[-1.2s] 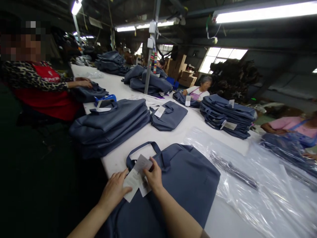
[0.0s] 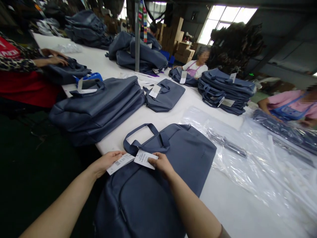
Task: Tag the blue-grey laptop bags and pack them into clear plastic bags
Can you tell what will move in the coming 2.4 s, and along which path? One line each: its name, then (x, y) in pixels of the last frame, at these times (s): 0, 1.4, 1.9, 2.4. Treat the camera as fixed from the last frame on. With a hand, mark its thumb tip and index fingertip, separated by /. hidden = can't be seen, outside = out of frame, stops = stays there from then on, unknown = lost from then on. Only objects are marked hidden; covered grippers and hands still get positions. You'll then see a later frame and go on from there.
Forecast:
bunch of paper hang tags: (133, 161) (135, 165) (141, 164) (141, 173)
left hand: (126, 156)/(128, 155) (128, 166)/(129, 161) (132, 166)/(133, 162) (145, 186)/(149, 173)
right hand: (148, 160)/(149, 158) (153, 163)/(151, 162) (149, 176)/(141, 177) (148, 179)/(153, 171)

